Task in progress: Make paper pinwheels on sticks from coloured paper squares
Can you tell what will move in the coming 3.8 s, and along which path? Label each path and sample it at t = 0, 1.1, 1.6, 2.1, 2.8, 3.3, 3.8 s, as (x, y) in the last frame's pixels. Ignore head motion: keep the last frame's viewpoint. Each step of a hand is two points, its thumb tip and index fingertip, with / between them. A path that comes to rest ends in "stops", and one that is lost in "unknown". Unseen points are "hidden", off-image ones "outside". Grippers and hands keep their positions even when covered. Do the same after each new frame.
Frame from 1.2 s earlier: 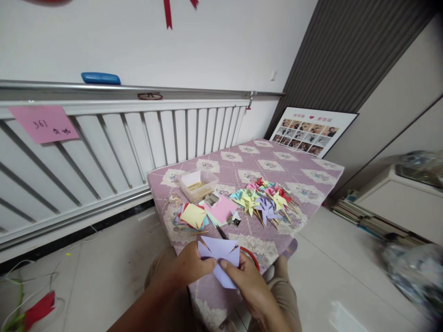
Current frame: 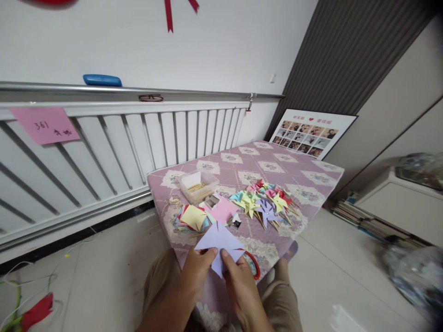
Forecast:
purple paper square with diagonal cuts: (219, 245) (215, 243) (216, 244) (214, 244) (215, 256) stops
right hand: (224, 248)/(221, 242) (223, 256)/(220, 262) (224, 251)/(225, 262) (224, 253)/(224, 262) (236, 261)/(226, 262) (232, 266)/(230, 275) (223, 258)/(227, 268)

